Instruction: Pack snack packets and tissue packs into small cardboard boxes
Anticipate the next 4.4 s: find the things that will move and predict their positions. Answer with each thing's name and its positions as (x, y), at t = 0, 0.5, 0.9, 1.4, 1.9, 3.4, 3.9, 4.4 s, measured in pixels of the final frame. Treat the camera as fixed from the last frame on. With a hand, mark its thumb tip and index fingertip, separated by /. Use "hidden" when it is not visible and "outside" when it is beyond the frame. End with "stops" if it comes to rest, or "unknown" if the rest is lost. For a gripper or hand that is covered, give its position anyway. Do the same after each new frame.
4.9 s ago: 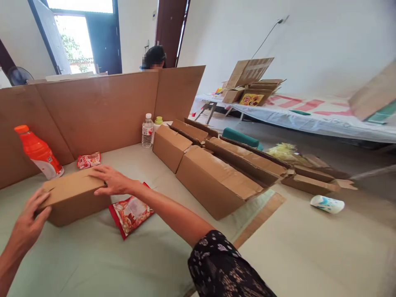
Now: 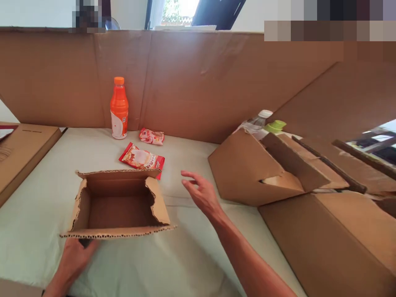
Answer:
small cardboard box: (119, 206) (123, 203) (126, 200) (107, 227) (120, 223) (124, 206) hidden hidden
red snack bag: (143, 158) (140, 160) (171, 188) (177, 203) (152, 164) (124, 203) hidden hidden
small pink and red snack packet: (152, 136) (152, 136) (152, 136) (152, 136) hidden (150, 135) (202, 147) (131, 199)
right hand: (183, 180)/(178, 175) (144, 163)/(150, 163) (166, 186)/(176, 187) (168, 191)/(173, 192) (173, 169)/(183, 166) (153, 141)/(151, 133) (189, 158)/(186, 154) (152, 200)/(157, 209)

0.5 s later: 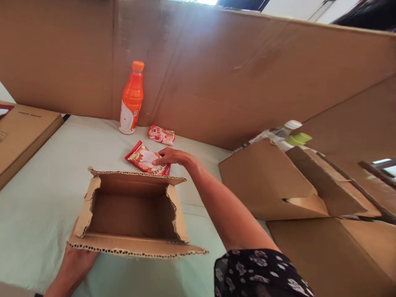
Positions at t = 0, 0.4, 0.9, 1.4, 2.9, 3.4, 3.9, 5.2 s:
small cardboard box: (128, 206) (132, 204) (128, 258) (136, 243) (136, 217) hidden hidden (132, 224)
red snack bag: (148, 159) (185, 196) (193, 214) (225, 194) (138, 215) hidden hidden (131, 252)
small pink and red snack packet: (161, 134) (161, 134) (161, 134) hidden (159, 131) (247, 159) (157, 218) (115, 198)
right hand: (152, 163)/(158, 163) (176, 191)/(187, 193) (181, 198)/(183, 199) (238, 197)/(237, 188) (162, 139)/(161, 129) (232, 173)/(221, 165) (191, 228)/(196, 240) (131, 202)/(128, 194)

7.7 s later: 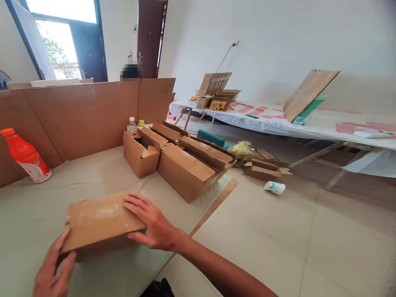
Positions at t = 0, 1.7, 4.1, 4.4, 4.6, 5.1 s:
small cardboard box: (104, 227) (158, 176) (158, 176) (162, 176) (161, 178) (162, 183)

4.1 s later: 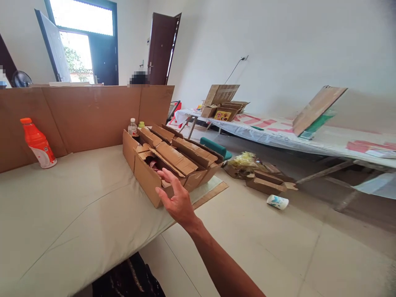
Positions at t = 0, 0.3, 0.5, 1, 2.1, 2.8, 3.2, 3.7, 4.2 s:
small cardboard box: (158, 176) (157, 176) (156, 177) (157, 182) (165, 186) (162, 180) (158, 179) (157, 180) (161, 183)
red snack bag: hidden hidden hidden (155, 173) hidden hidden hidden (154, 168) (139, 143)
small pink and red snack packet: (155, 165) (155, 165) (155, 165) (155, 165) (154, 167) (158, 168) (156, 165) (151, 163) (141, 122)
right hand: (159, 187)/(161, 169) (157, 184)/(149, 184) (157, 182)/(149, 183) (160, 178)/(165, 183) (159, 171)/(161, 172) (161, 174)/(161, 173) (158, 174)/(161, 170) (160, 174)/(159, 175) (143, 139)/(150, 143)

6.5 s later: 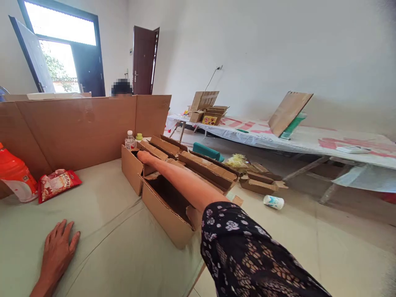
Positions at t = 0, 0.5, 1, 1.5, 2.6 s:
white and brown snack packet: hidden (138, 123) (102, 171) (85, 177) (85, 177)
beige and orange snack pouch: hidden (133, 143) (91, 179) (69, 189) (69, 189)
left hand: (75, 233)/(71, 225) (77, 239)/(76, 229) (79, 243)/(79, 233) (76, 238)/(76, 229) (159, 171)/(157, 180)

